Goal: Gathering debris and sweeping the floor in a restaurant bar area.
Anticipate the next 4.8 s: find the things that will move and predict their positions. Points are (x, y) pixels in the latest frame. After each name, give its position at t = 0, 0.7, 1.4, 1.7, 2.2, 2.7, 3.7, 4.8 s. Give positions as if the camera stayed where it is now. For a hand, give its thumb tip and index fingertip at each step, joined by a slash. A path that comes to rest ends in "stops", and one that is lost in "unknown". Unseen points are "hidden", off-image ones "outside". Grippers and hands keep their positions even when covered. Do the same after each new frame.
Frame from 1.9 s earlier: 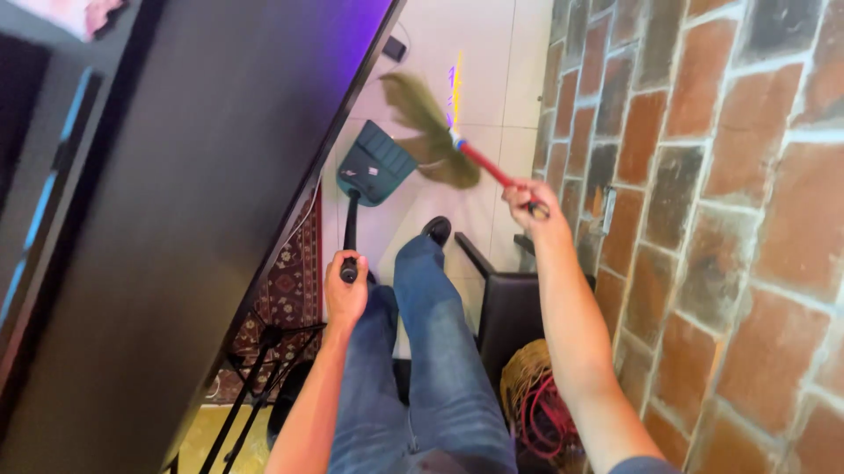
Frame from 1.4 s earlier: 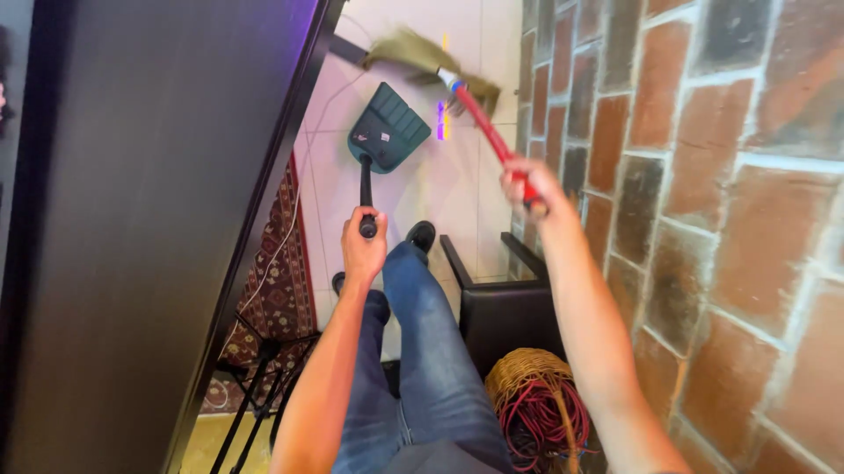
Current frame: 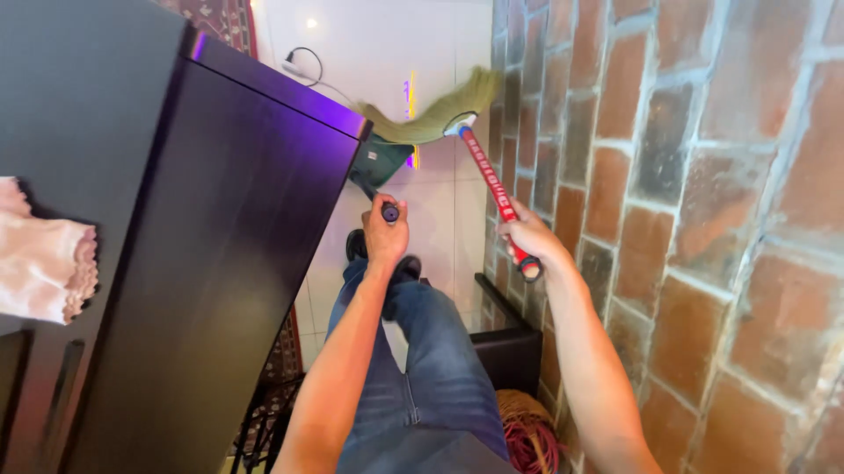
red-handled grass broom: (468, 136) outside (430, 27) (438, 0) (458, 56) outside outside outside
green long-handled dustpan: (376, 162) (376, 94) (350, 75) (346, 61) (380, 100) (389, 42) outside outside
left hand: (406, 204)/(395, 201) (421, 161)/(411, 165) (413, 115)/(401, 118) (416, 131)/(405, 133) (429, 153)/(419, 156) (446, 113)/(435, 115) outside/(407, 3) outside
right hand: (496, 223)/(496, 194) (495, 100)/(486, 64) (454, 52)/(453, 56) (514, 67)/(504, 49) (496, 92)/(495, 88) outside outside outside

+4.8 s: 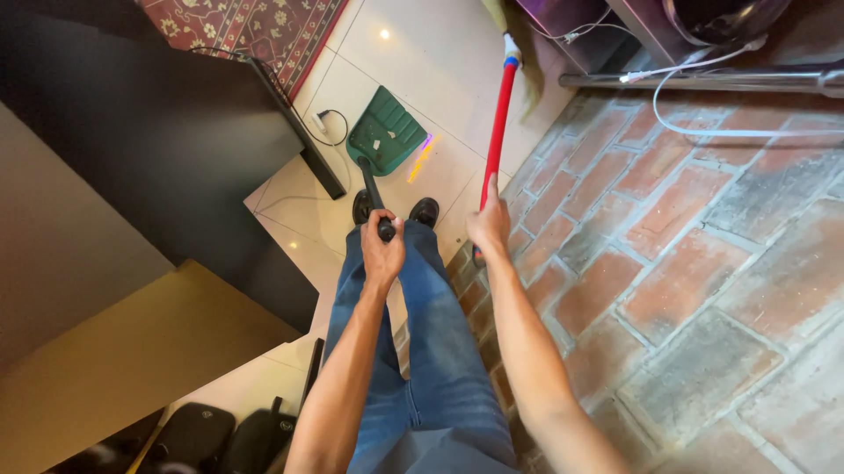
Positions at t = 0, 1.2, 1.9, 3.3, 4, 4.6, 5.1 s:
red-handled grass broom: (509, 71) (477, 76) (441, 53) (420, 76) (400, 101) (474, 145) (506, 98)
green long-handled dustpan: (382, 137) (365, 157) (375, 153) (371, 169) (363, 191) (378, 186) (413, 163)
left hand: (401, 219)/(393, 217) (386, 226)/(378, 221) (391, 232)/(384, 230) (378, 248)/(372, 246) (377, 270)/(371, 268) (376, 264)/(369, 261) (395, 247)/(390, 241)
right hand: (476, 213)/(498, 172) (482, 210)/(493, 165) (461, 197)/(464, 149) (461, 188)/(468, 158) (465, 230)/(467, 189) (504, 244)/(510, 213) (488, 191)/(496, 171)

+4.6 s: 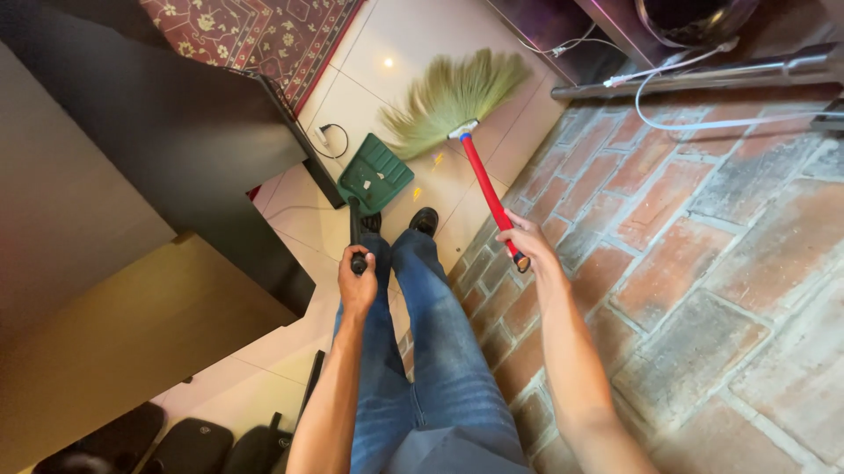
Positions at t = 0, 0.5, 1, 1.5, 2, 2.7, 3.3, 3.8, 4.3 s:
red-handled grass broom: (467, 142) (495, 96) (462, 159) (465, 113) (484, 137) (460, 201) (521, 177) (476, 148) (453, 149)
green long-handled dustpan: (373, 178) (407, 154) (400, 170) (413, 165) (424, 201) (409, 203) (398, 196) (394, 174) (389, 162)
left hand: (372, 254)/(365, 252) (389, 236)/(384, 230) (376, 237)/(372, 232) (383, 240)/(380, 234) (391, 249)/(388, 245) (382, 276)/(379, 272) (379, 259)/(376, 253) (376, 217)/(374, 211) (374, 199)/(371, 194)
right hand: (498, 236)/(504, 208) (480, 184)/(489, 167) (447, 242)/(452, 224) (457, 203)/(468, 182) (444, 264)/(464, 236) (447, 286)/(460, 267) (489, 244)/(492, 232) (460, 206)/(457, 203) (438, 215)/(439, 209)

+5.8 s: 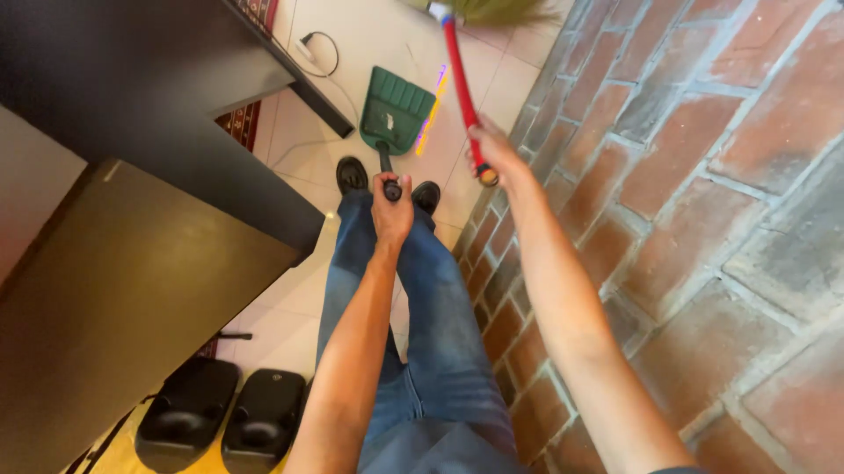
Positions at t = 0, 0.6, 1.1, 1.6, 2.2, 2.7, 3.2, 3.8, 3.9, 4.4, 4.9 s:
red-handled grass broom: (448, 29) (407, 143) (392, 153) (393, 159) (406, 137) (424, 54) (397, 162) (392, 58) outside outside outside
green long-handled dustpan: (394, 115) (381, 142) (372, 147) (374, 151) (384, 149) (377, 157) (370, 144) (357, 99) (345, 77) outside outside
left hand: (408, 175)/(393, 176) (406, 179)/(393, 178) (405, 190)/(392, 188) (411, 196)/(396, 194) (388, 205)/(389, 205) (389, 190)/(390, 192) (387, 176)/(386, 176) (398, 178)/(395, 175) (392, 162)/(390, 160) (362, 104)/(358, 106) outside/(328, 8)
right hand: (476, 124)/(476, 107) (446, 234)/(446, 215) (444, 238)/(445, 217) (437, 234)/(430, 216) (448, 225)/(452, 204) (443, 136)/(442, 127) (465, 246)/(462, 223) (542, 282)/(545, 209) (535, 250)/(536, 174) outside outside

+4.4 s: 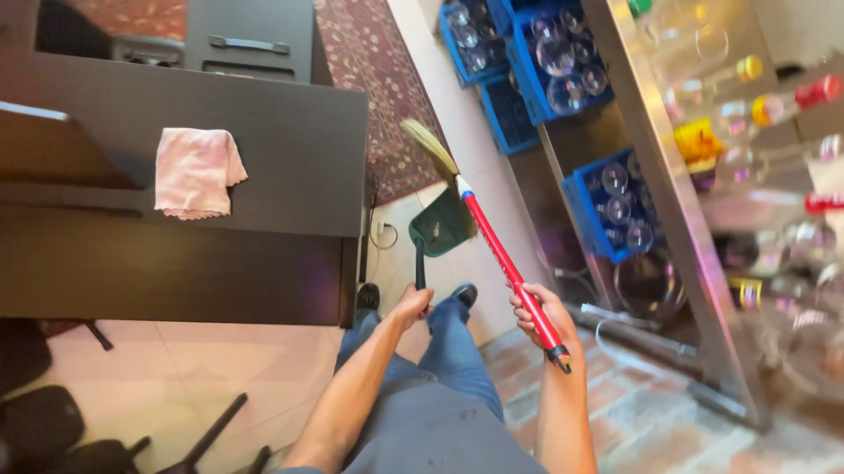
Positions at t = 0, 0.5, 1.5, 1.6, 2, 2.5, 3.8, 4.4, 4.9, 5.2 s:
red-handled grass broom: (471, 203) (449, 119) (400, 123) (396, 126) (394, 101) (414, 83) (406, 63) (396, 75) outside outside
green long-handled dustpan: (440, 226) (438, 190) (418, 139) (418, 136) (412, 133) (387, 156) (388, 120) (378, 97) (379, 70) (373, 72)
left hand: (430, 289)/(425, 287) (451, 252)/(438, 248) (441, 205)/(437, 208) (438, 197)/(434, 199) (415, 190)/(409, 191) (415, 199)/(414, 202) (436, 193)/(427, 198) (425, 141)/(418, 146) (430, 133)/(424, 141) (426, 131)/(419, 139)
right hand: (522, 283)/(505, 282) (522, 180)/(519, 176) (461, 122)/(461, 119) (453, 117)/(456, 118) (454, 85)/(450, 91) (467, 82)/(467, 81) (458, 44)/(453, 48) (414, 60)/(421, 63) outside outside

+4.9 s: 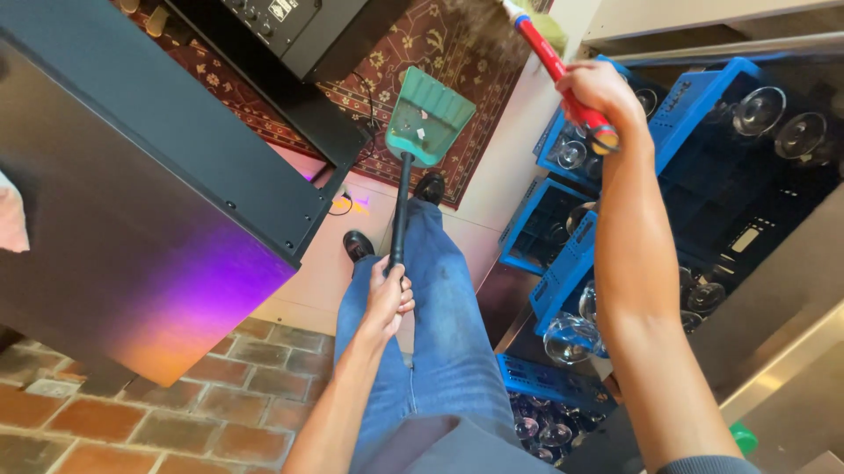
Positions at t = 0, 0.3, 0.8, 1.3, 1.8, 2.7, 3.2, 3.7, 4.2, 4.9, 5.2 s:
red-handled grass broom: (526, 28) (517, 78) (514, 67) (584, 48) outside outside hidden hidden hidden hidden hidden
green long-handled dustpan: (427, 121) (416, 120) (425, 101) (477, 70) outside outside hidden hidden hidden hidden hidden
left hand: (402, 266)/(395, 256) (401, 258)/(393, 247) (407, 244)/(400, 235) (443, 193)/(433, 195) (481, 30)/(473, 33) outside outside unknown
right hand: (558, 86)/(557, 73) (571, 141)/(566, 126) (552, 116)/(547, 126) (596, 151)/(595, 135) (746, 21)/outside outside unknown

